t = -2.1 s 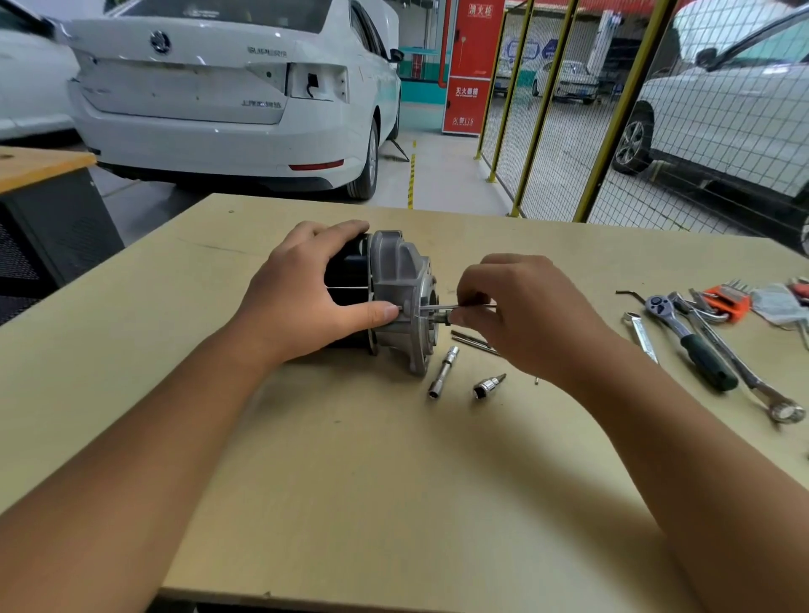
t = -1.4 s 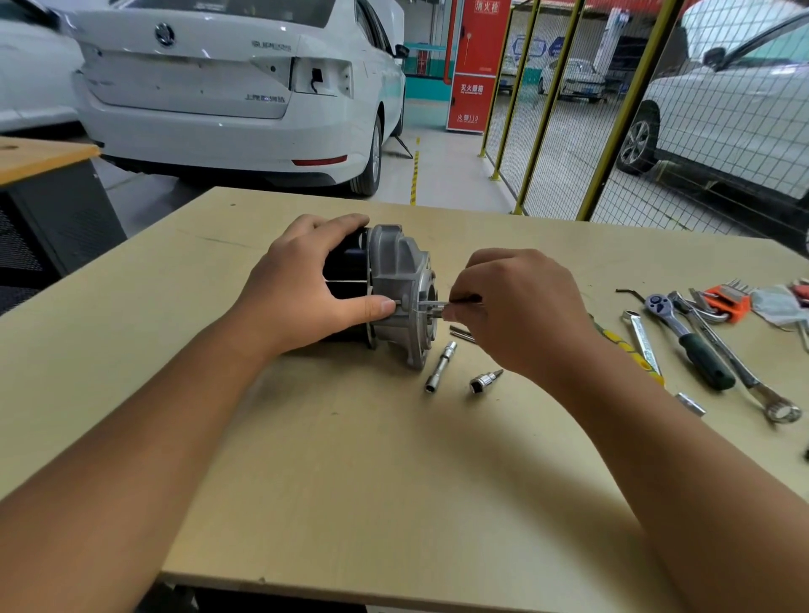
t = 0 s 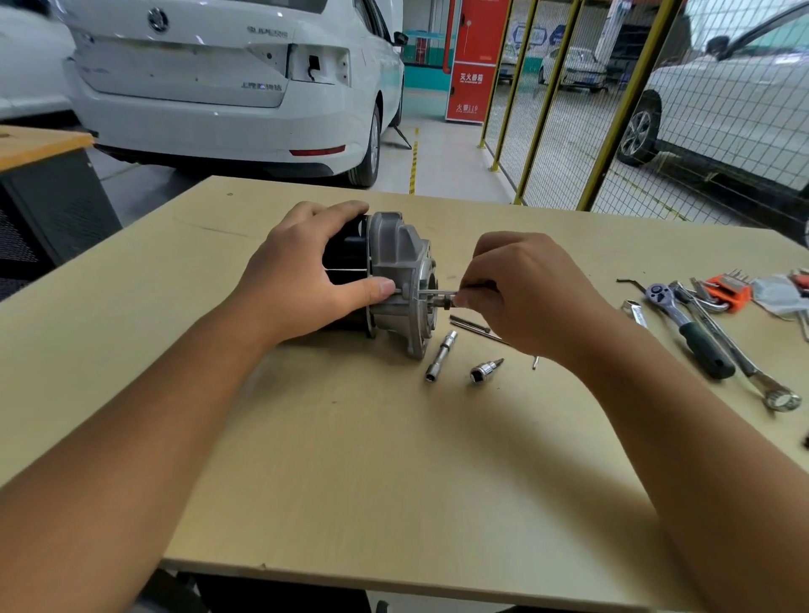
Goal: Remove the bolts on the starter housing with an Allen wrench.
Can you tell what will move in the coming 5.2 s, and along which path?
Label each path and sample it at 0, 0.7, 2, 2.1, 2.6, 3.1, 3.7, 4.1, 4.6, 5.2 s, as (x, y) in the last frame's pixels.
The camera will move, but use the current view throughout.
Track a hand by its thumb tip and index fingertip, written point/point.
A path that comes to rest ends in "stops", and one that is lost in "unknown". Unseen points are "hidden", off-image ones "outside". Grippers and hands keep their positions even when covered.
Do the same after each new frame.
black starter motor body: (346, 263) (297, 286) (295, 285) stops
silver starter housing: (401, 281) (423, 264) (424, 263) (423, 263) (425, 264) (422, 262) (420, 330) stops
silver Allen wrench: (442, 292) (484, 290) (486, 277) (485, 278) (492, 290) (486, 284) (477, 275) (477, 268) (477, 276) (476, 275)
left hand: (391, 283)/(364, 202) (443, 290)/(432, 291) (435, 286)/(434, 285) (437, 286)/(434, 284) (437, 290)/(432, 289) (434, 287)/(431, 284) (432, 282)/(428, 280) (429, 278)/(427, 274) stops
right hand: (450, 288)/(456, 291) (492, 279)/(475, 291) (509, 261)/(531, 307) (506, 267)/(530, 300) (516, 244)/(514, 323) (516, 257)/(521, 296) (490, 259)/(494, 308) (499, 249)/(511, 292) (493, 269)/(517, 307) (495, 272)/(496, 282)

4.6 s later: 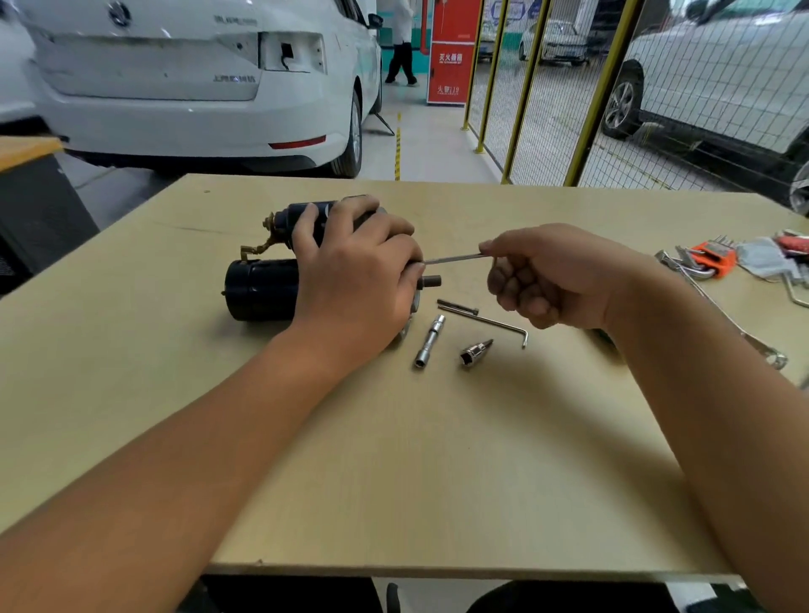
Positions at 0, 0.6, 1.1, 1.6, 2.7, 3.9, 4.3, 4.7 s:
black starter motor body: (271, 278) (269, 278) (267, 278) (265, 276) (303, 255) (320, 299) (301, 288) (299, 291)
silver starter housing: (410, 313) (409, 311) (410, 309) (407, 309) (374, 264) (386, 272) stops
silver Allen wrench: (460, 258) (459, 256) (464, 253) (459, 261) (436, 262) (422, 267) stops
left hand: (413, 264)/(410, 260) (413, 261)/(409, 258) (411, 260)/(406, 257) (410, 266)/(399, 262) (345, 271)/(308, 204) (372, 219)/(367, 179) (382, 225)/(371, 203) (386, 220)/(377, 194)
right hand: (476, 250)/(501, 286) (477, 253)/(479, 262) (477, 216)/(487, 266) (466, 292)/(487, 284) (459, 255)/(468, 281) (427, 260)/(437, 289) stops

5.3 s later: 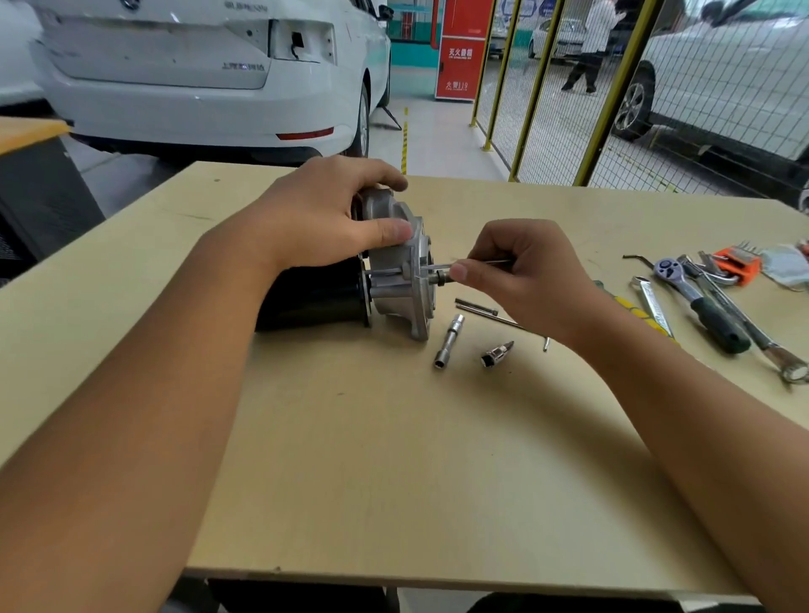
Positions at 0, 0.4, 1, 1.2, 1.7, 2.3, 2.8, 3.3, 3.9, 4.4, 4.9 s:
black starter motor body: (319, 291) (279, 249) (278, 256) (279, 254) (278, 253) (278, 256) (277, 256) (313, 285) (299, 277) (297, 275) (294, 286)
silver starter housing: (401, 268) (418, 317) (417, 304) (418, 303) (419, 305) (420, 303) (420, 302) (397, 267) (388, 263) stops
silver Allen wrench: (445, 265) (447, 267) (487, 237) (490, 261) (483, 254) (490, 252) (491, 254) (473, 258) (456, 250) (453, 251) (452, 274)
left hand: (416, 228)/(409, 186) (455, 270)/(447, 268) (448, 253)/(443, 258) (451, 254)/(450, 253) (446, 251)/(447, 255) (443, 253)/(445, 254) (445, 252)/(447, 253) (381, 207)/(349, 211) (366, 193)/(352, 209) (387, 221)/(385, 214) (398, 212)/(372, 206)
right hand: (449, 265)/(475, 275) (462, 264)/(468, 256) (508, 248)/(481, 235) (501, 263)/(473, 249) (506, 238)/(506, 250) (514, 218)/(519, 273) (520, 252)/(515, 271) (515, 268)/(513, 278) (497, 224)/(494, 267) (496, 231)/(494, 266) (469, 249)/(485, 291)

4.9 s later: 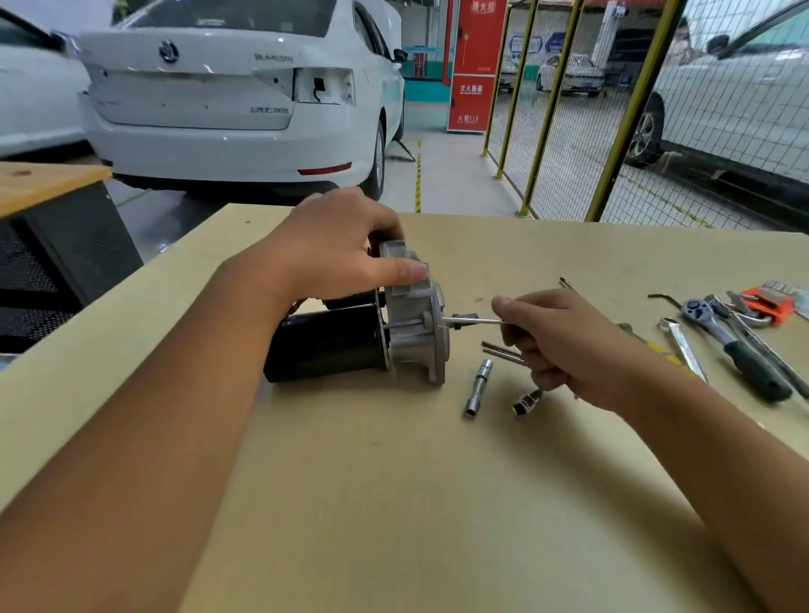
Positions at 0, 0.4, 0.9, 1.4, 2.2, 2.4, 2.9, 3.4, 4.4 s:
black starter motor body: (329, 336) (329, 336) (306, 303) (304, 305) (298, 306) (292, 315) (342, 345) (317, 341) (318, 352)
silver starter housing: (415, 316) (413, 318) (431, 372) (432, 355) (430, 341) (419, 327) (410, 322) (406, 312) (414, 327)
silver Allen wrench: (480, 321) (477, 317) (473, 313) (491, 303) (474, 307) (483, 309) (478, 318) (458, 313) (470, 319)
left hand: (431, 267)/(402, 256) (425, 266)/(407, 258) (480, 319)/(474, 313) (468, 304)/(451, 306) (449, 282)/(460, 278) (414, 267)/(434, 253) (405, 245)/(414, 247) (401, 269)/(366, 267) (410, 288)/(408, 267)
right hand: (496, 297)/(513, 339) (497, 297)/(504, 318) (488, 298)/(485, 277) (520, 280)/(513, 287) (507, 304)/(499, 306) (509, 276)/(485, 315) (499, 287)/(473, 321) (481, 301)/(477, 333) (483, 314)/(492, 324)

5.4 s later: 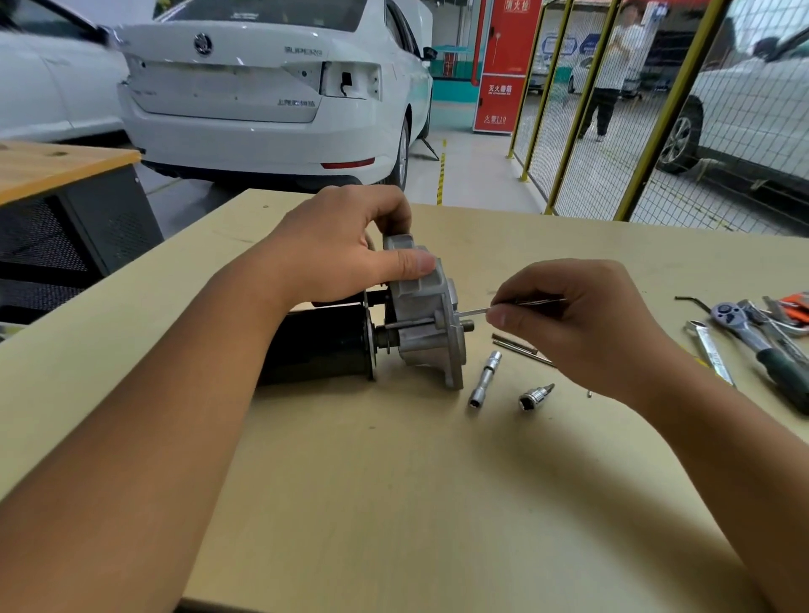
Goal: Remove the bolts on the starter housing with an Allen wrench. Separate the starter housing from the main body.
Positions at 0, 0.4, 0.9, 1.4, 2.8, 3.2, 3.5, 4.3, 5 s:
black starter motor body: (324, 339) (320, 342) (324, 343) (314, 338) (279, 310) (279, 310) (279, 310) (279, 310) (327, 306)
silver starter housing: (425, 313) (426, 316) (431, 318) (424, 316) (465, 285) (489, 293) (491, 290) (498, 285) (488, 282)
silver Allen wrench: (485, 310) (493, 314) (488, 314) (470, 316) (504, 271) (515, 266) (520, 267) (568, 273) (518, 258)
long housing bolt: (407, 324) (407, 324) (407, 324) (407, 324) (407, 324) (461, 304) (496, 291) (548, 306) (519, 349)
left hand: (438, 257)/(405, 242) (440, 259)/(402, 242) (449, 264)/(412, 243) (412, 278)/(422, 252) (483, 237)/(445, 188) (494, 270)/(490, 239) (463, 270)/(493, 251) (491, 331)/(486, 220) (423, 328)/(424, 295)
right hand: (491, 312)/(496, 312) (498, 317)/(500, 320) (501, 306)/(499, 315) (485, 317)/(480, 319) (498, 273)/(489, 290) (508, 277)/(504, 307) (515, 278)/(502, 301) (567, 297)/(560, 300) (504, 277)/(523, 220)

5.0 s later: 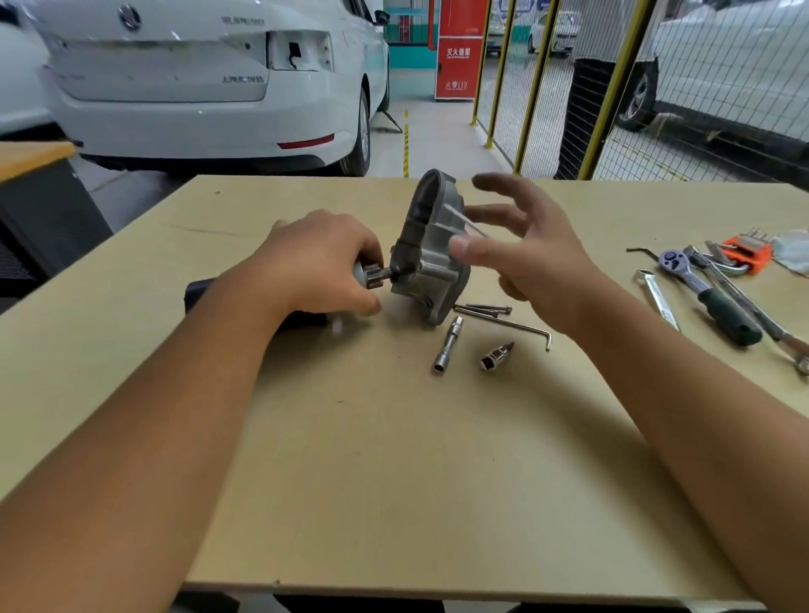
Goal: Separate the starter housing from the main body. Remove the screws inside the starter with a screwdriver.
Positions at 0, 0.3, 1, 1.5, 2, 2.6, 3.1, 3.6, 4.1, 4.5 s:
black starter motor body: (284, 288) (281, 289) (288, 288) (299, 290) (282, 288) (331, 302) (312, 290) (296, 284) (267, 248) (299, 256)
silver starter housing: (430, 246) (420, 244) (488, 238) (481, 257) (518, 233) stops
silver Allen wrench: (468, 222) (480, 221) (502, 218) (515, 216) (543, 239) (442, 221) (437, 216) (422, 215) (415, 235) (426, 230)
left hand: (384, 301)/(383, 268) (368, 303)/(380, 276) (373, 306)/(374, 279) (375, 310)/(384, 256) (285, 340)/(317, 258) (332, 359)/(386, 268) (330, 323)/(365, 253) (305, 310)/(342, 247) (263, 240)/(287, 224) (298, 276)/(314, 237)
right hand: (454, 242)/(471, 183) (425, 293)/(419, 221) (478, 243)/(493, 231) (496, 227)/(506, 241) (552, 206)/(557, 211) (445, 231)/(447, 243) (440, 231)/(440, 251) (411, 240)/(413, 248) (397, 253)/(398, 250) (396, 242)/(405, 238)

